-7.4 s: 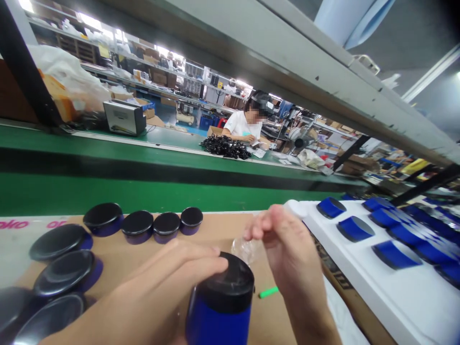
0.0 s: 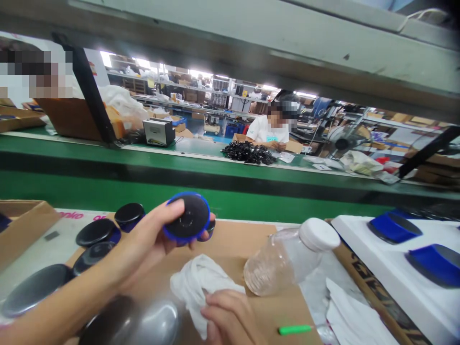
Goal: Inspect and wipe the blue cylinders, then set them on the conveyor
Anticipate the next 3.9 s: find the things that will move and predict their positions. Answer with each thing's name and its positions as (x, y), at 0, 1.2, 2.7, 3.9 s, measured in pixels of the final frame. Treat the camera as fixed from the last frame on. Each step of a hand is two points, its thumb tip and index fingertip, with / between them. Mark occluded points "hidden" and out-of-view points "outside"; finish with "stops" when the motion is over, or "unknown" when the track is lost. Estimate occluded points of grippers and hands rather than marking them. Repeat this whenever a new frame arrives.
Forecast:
blue cylinder with black cap: (187, 218) (170, 188) hidden (178, 184)
left hand: (186, 198)/(198, 207) (185, 186)/(183, 179) (185, 191)/(186, 183) (188, 191)/(191, 181)
right hand: (217, 313)/(199, 314) (219, 304)/(205, 305) (213, 305)/(199, 304) (212, 292)/(201, 293)

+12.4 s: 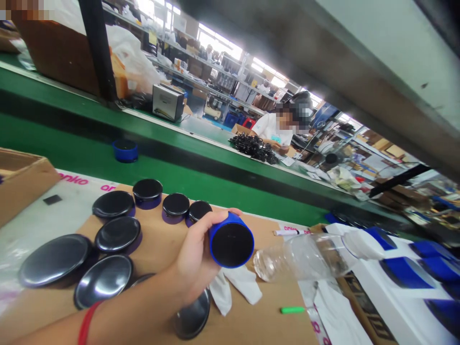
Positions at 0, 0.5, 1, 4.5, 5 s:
blue cylinder with black cap: (231, 241) (241, 220) (284, 293) (191, 170) (191, 170)
clear plastic bottle with white cap: (313, 257) (313, 257) (313, 257) (313, 257) (284, 249)
left hand: (227, 210)/(240, 214) (236, 206)/(240, 190) (271, 238)/(279, 224) (222, 226)/(240, 193) (236, 227)/(240, 188)

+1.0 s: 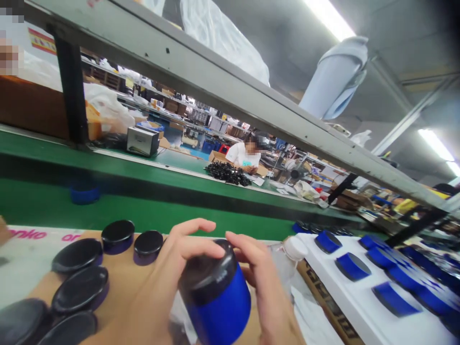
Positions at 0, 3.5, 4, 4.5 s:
blue cylinder with black cap: (216, 292) (161, 209) (161, 209) hidden
blue cylinder with black cap: hidden (195, 248) (194, 242) (190, 237)
clear plastic bottle with white cap: (282, 263) (282, 263) (249, 267) (265, 273)
left hand: (212, 256)/(214, 244) (189, 256)/(201, 223) (197, 254)/(198, 220) (200, 249)/(199, 216)
right hand: (234, 271)/(226, 235) (311, 251)/(350, 219) (245, 274)/(245, 244) (256, 283)/(239, 262)

